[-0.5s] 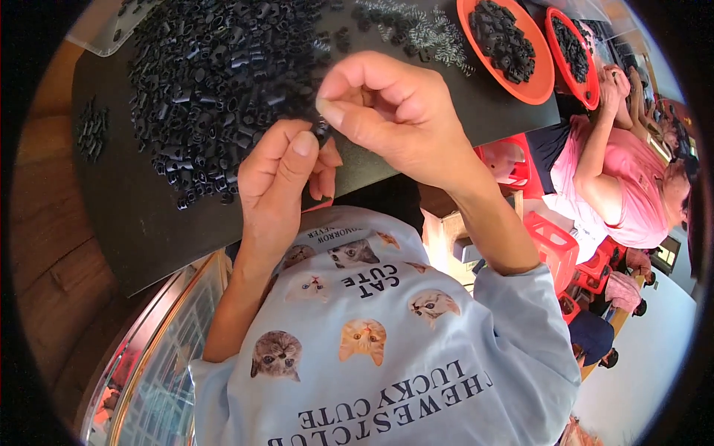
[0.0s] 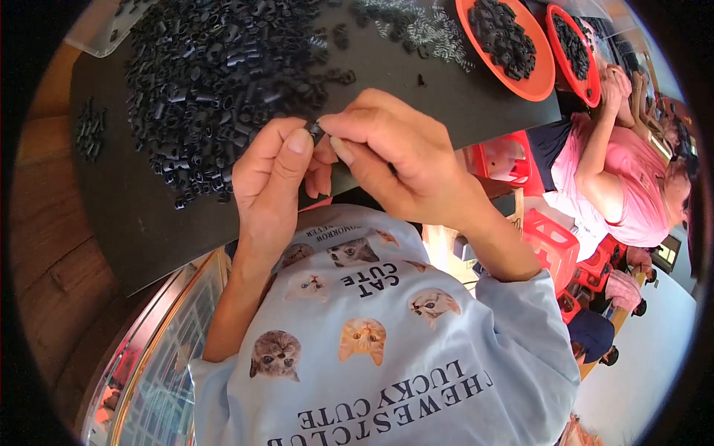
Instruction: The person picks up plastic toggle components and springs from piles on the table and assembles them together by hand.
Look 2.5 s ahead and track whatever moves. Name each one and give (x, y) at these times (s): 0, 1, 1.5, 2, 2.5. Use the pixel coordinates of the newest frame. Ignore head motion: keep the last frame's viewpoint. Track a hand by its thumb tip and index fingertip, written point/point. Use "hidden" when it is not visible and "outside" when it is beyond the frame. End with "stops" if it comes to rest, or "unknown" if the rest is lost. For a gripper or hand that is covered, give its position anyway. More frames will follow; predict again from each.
black plastic toggle housing: (316, 130) (325, 127) (329, 133) (333, 133) (329, 143)
left hand: (295, 134)/(322, 144) (306, 130)/(330, 142) (317, 134)/(334, 145) (322, 134)/(337, 146) (316, 144)/(331, 153)
right hand: (344, 146)/(331, 126) (369, 43)/(359, 35) (375, 33)/(367, 27) (376, 27)/(379, 24) (374, 36)/(374, 31)

